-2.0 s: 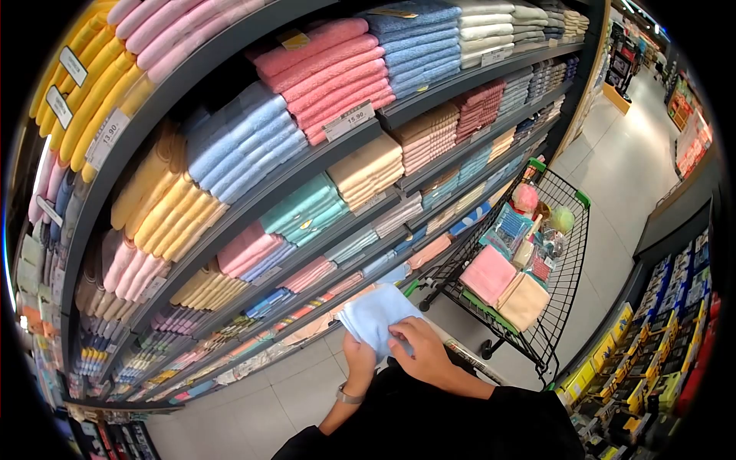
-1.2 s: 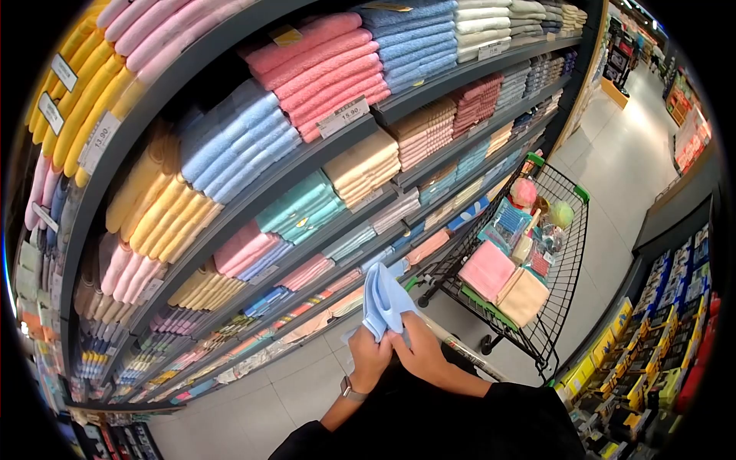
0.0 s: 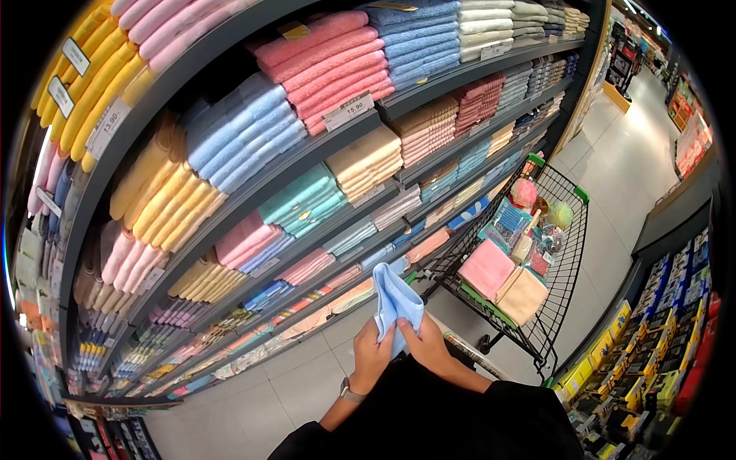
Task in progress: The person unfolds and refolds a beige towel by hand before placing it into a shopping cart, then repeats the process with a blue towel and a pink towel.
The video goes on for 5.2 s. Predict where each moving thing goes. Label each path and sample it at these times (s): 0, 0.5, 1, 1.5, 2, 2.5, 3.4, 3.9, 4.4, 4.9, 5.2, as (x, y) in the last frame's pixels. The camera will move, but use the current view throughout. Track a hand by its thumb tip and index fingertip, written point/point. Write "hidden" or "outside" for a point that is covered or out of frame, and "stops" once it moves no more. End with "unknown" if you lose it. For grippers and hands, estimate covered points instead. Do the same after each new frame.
light blue towel: (396, 300) (397, 306) (398, 309) (397, 313) (390, 314) (385, 307) (380, 300) (380, 308) (380, 298) (378, 305) (378, 307)
left hand: (393, 325)/(389, 320) (389, 326)/(386, 323) (387, 328)/(385, 322) (381, 328)/(380, 322) (370, 325)/(371, 320) (356, 316)/(359, 310) (291, 308)/(294, 303) (289, 314)/(293, 307) (297, 316)/(302, 310) (292, 316)/(298, 310) (289, 316)/(295, 310)
right hand: (402, 321)/(402, 306) (402, 323)/(401, 312) (400, 327)/(402, 315) (402, 329)/(405, 317) (405, 327)/(406, 320) (408, 322)/(408, 315) (466, 276)/(456, 275) (464, 285)/(454, 285) (454, 294)/(442, 291) (458, 291)/(447, 289) (459, 292)/(447, 288)

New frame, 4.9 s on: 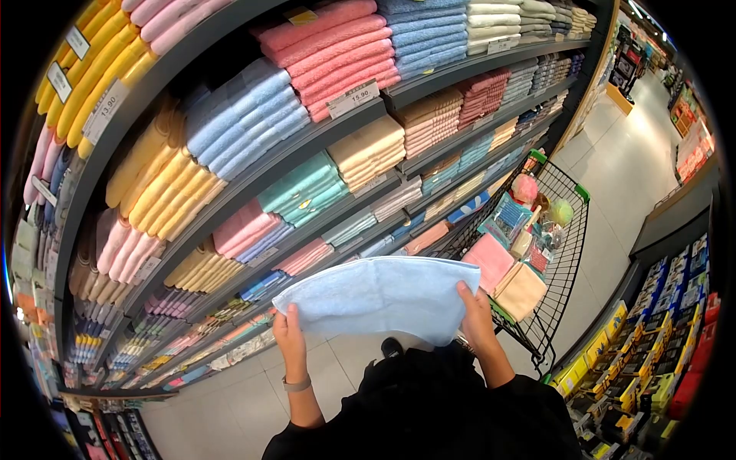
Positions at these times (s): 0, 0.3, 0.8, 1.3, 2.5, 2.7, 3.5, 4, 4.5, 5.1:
light blue towel: (379, 297) (379, 299) (378, 299) (387, 298) (386, 292) (384, 294) (354, 314) (315, 322) (291, 349) (238, 345)
left hand: (291, 307)/(297, 301) (288, 307)/(294, 301) (288, 308)/(294, 301) (353, 313)/(353, 306) (405, 333)/(399, 309) (406, 332)/(398, 309) (354, 334)/(348, 314) (327, 328)/(306, 301) (278, 359)/(269, 341) (208, 361)/(198, 329)
right hand: (461, 284)/(449, 282) (461, 285)/(449, 281) (461, 285)/(449, 281) (418, 305)/(407, 304) (400, 315)/(392, 312) (404, 315)/(393, 314) (377, 300)/(370, 303) (321, 311)/(313, 321) (284, 339)/(287, 338) (258, 328)/(250, 320)

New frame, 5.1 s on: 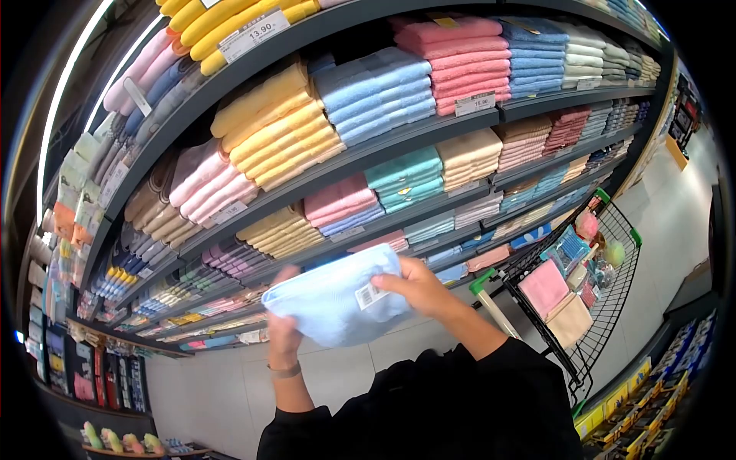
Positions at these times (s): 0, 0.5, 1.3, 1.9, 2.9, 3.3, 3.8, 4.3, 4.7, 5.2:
light blue towel: (339, 298) (384, 298) (483, 319) (549, 337) (448, 358) (474, 384) (610, 333) (615, 325) (560, 316) (563, 316)
left hand: (297, 310)/(290, 276) (345, 275)/(366, 270) (437, 317)/(440, 304) (532, 360)/(514, 328) (385, 329)/(373, 309) (459, 374)/(460, 351) (588, 389)/(602, 371) (555, 363)/(555, 362) stops
right hand: (374, 280)/(362, 274) (417, 303)/(404, 302) (530, 315)/(516, 310) (566, 357)/(563, 339) (498, 349)/(498, 335) (500, 359)/(507, 349) (604, 359)/(593, 344) (617, 328)/(617, 322) (569, 335)/(569, 336) (574, 324)/(572, 327)

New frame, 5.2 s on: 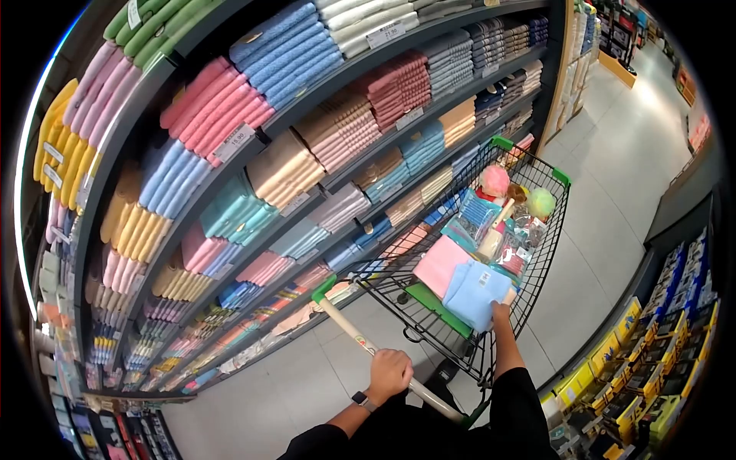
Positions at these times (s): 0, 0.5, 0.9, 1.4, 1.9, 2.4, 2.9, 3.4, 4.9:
light blue towel: (476, 293) (486, 296) (486, 294) (483, 287) (486, 297) (483, 291) (483, 277) (488, 282) (473, 308)
left hand: (410, 363)/(407, 365) (410, 366)/(407, 368) (411, 365)/(408, 367) (410, 364)/(407, 367) (408, 371)/(403, 370) (407, 366)/(402, 366) (406, 362)/(402, 362) (402, 360)/(399, 359) (405, 385)/(404, 381)
right hand: (492, 300)/(493, 303) (488, 315)/(489, 321) (491, 304)/(488, 309) (490, 294)/(489, 289) (482, 317)/(487, 311) (486, 319)/(486, 322) (464, 280)/(466, 271) (463, 285)/(465, 281) (417, 385)/(421, 380)

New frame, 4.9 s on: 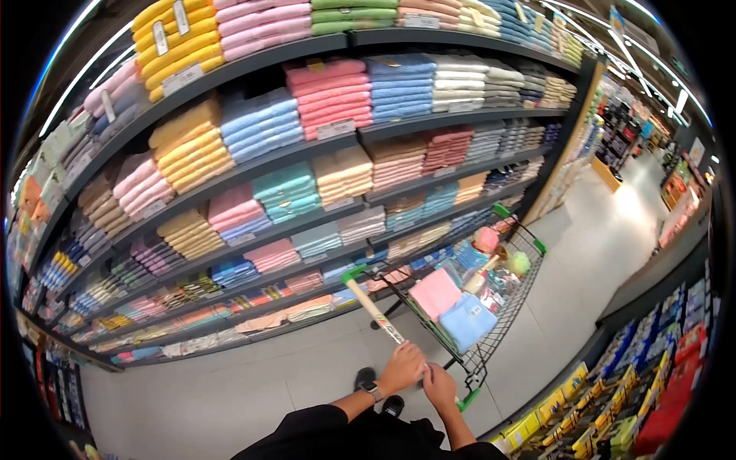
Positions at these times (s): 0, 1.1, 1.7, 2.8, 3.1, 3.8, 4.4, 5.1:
coral pink towel: (325, 69) (325, 69) (325, 69) (325, 69) (325, 69) (328, 72) (352, 70) (418, 226)
black wire shopping cart with green corners: (462, 299) (424, 310) (448, 292) (491, 252) (481, 239) (489, 241) (487, 262) (487, 262)
left hand: (424, 363)/(423, 360) (374, 389)/(379, 382) (401, 371)/(407, 365) (461, 317)/(469, 308) (460, 306)/(467, 301) (321, 80)/(316, 64) (328, 75)/(338, 56) (390, 229)/(388, 219)
right hand: (428, 369)/(429, 367) (391, 388)/(393, 397) (416, 372)/(417, 381) (474, 316)/(473, 326) (477, 310)/(473, 326) (474, 311)/(476, 321) (484, 290)/(483, 293) (475, 291)/(475, 295)

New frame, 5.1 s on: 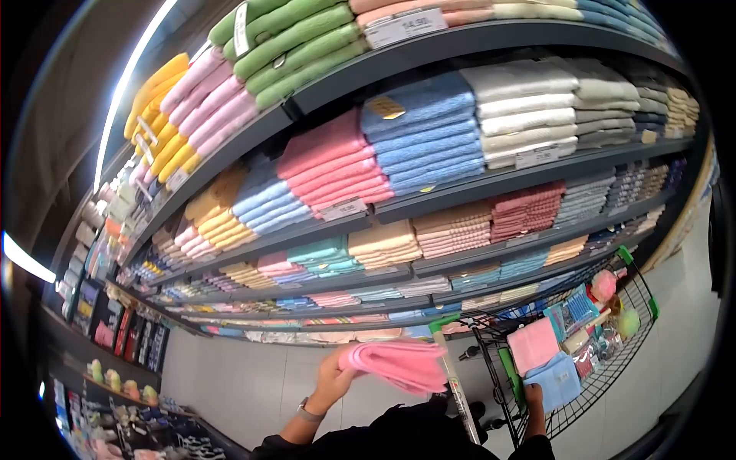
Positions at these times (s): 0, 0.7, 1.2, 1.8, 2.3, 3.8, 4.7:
coral pink towel: (397, 365) (377, 405) (331, 413) (313, 413) (290, 392) (307, 396) (279, 396)
left hand: (358, 361)/(362, 348) (358, 406)/(365, 397) (310, 407)/(322, 397) (298, 397)/(303, 393) (288, 415)/(291, 396) (290, 399)/(298, 397) (273, 390)/(282, 387)
right hand: (527, 384)/(527, 386) (447, 383)/(440, 379) (337, 418)/(344, 407) (308, 416)/(313, 412) (287, 409)/(293, 403) (317, 397)/(322, 387) (337, 404)/(340, 392)

